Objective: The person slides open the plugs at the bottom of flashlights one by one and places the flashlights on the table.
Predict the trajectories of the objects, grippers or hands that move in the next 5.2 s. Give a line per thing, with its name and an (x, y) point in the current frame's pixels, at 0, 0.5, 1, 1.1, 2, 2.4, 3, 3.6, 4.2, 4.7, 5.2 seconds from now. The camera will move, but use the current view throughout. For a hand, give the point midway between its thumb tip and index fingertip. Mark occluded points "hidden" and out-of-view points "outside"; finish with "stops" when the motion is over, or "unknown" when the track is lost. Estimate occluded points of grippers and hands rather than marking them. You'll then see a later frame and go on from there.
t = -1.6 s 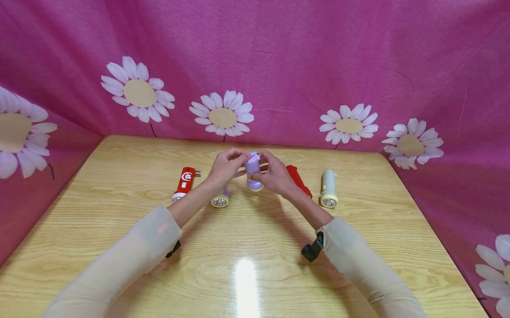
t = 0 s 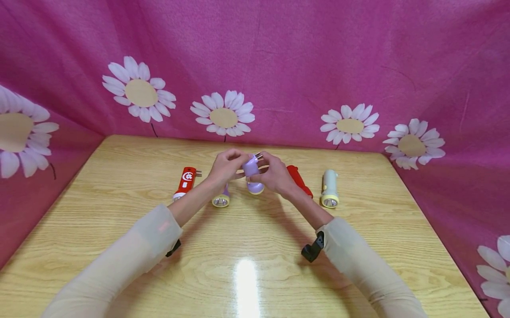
purple flashlight with yellow rim: (253, 174) (254, 174) (256, 173) (256, 173) (257, 175) (257, 177) (257, 180) (257, 181) (257, 182) stops
left hand: (253, 157) (255, 157) (258, 161) (258, 161) (258, 160) (259, 166) (259, 168) (260, 170) (261, 171) (259, 174) (259, 175)
right hand: (253, 170) (254, 168) (255, 167) (255, 167) (259, 169) (261, 170) (261, 173) (261, 175) stops

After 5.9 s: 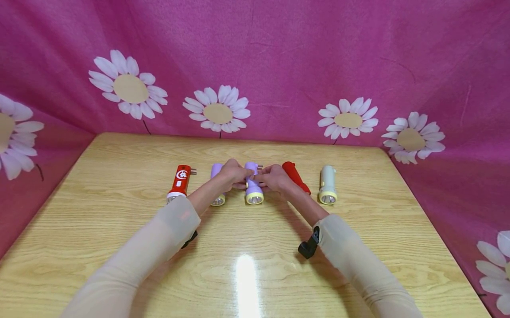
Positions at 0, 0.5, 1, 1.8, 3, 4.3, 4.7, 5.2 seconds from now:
right hand: (258, 177) (258, 177) (258, 177) (258, 177) (266, 169) (293, 158) (296, 162) (296, 171)

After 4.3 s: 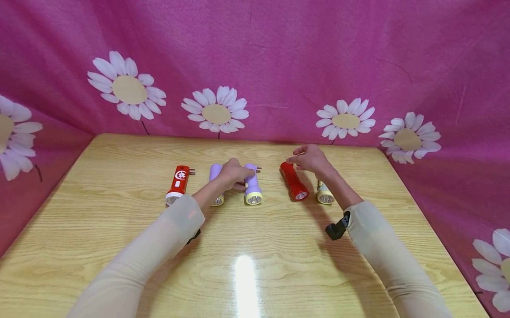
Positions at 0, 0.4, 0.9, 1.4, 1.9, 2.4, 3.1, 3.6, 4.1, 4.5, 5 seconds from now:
plain red flashlight: (293, 181) (293, 181) (293, 180) (293, 181) (292, 181) (292, 181) (291, 180) (290, 178) (289, 174) (285, 171) (282, 169)
left hand: (252, 173) (253, 173) (253, 173) (252, 173) (252, 173) (253, 173) (252, 172) (248, 161) (250, 162) (253, 158) (257, 154)
right hand: (291, 158) (294, 162) (294, 171) (294, 174) (292, 175) (292, 175) (290, 174) (289, 172) (288, 167) (286, 163) (282, 160)

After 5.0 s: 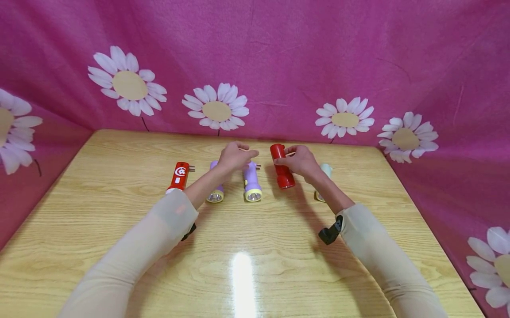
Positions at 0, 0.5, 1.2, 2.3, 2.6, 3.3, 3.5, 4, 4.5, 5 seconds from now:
plain red flashlight: (282, 166) (278, 166) (276, 167) (275, 166) (276, 165) (276, 163) (277, 161) (278, 159) stops
left hand: (257, 151) (264, 151) (269, 151) (273, 151) (274, 151) (275, 151) stops

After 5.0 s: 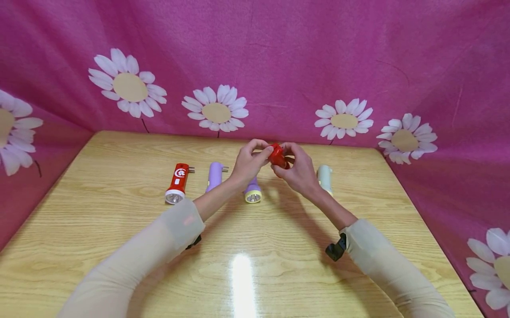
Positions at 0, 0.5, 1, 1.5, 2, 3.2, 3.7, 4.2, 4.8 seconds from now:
plain red flashlight: (278, 157) (279, 157) (279, 158) (278, 156) (278, 166) (285, 173) (284, 177) stops
left hand: (275, 148) (275, 148) (275, 148) (278, 153) (278, 155) (284, 162) (284, 165) (285, 166) (287, 169)
right hand: (278, 158) (278, 158) (278, 159) (279, 158) (278, 162) (285, 165) (286, 168) stops

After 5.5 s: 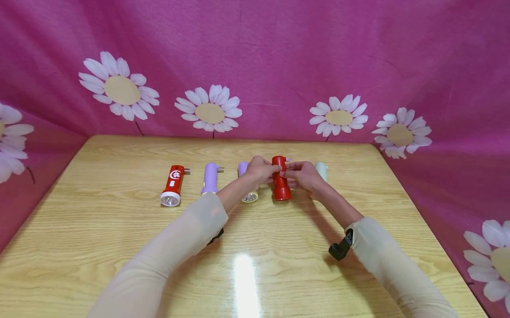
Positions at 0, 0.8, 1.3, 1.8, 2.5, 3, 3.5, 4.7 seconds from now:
right hand: (284, 170) (282, 170) (282, 170) (282, 171) (281, 171) (282, 171) (282, 171) (294, 157)

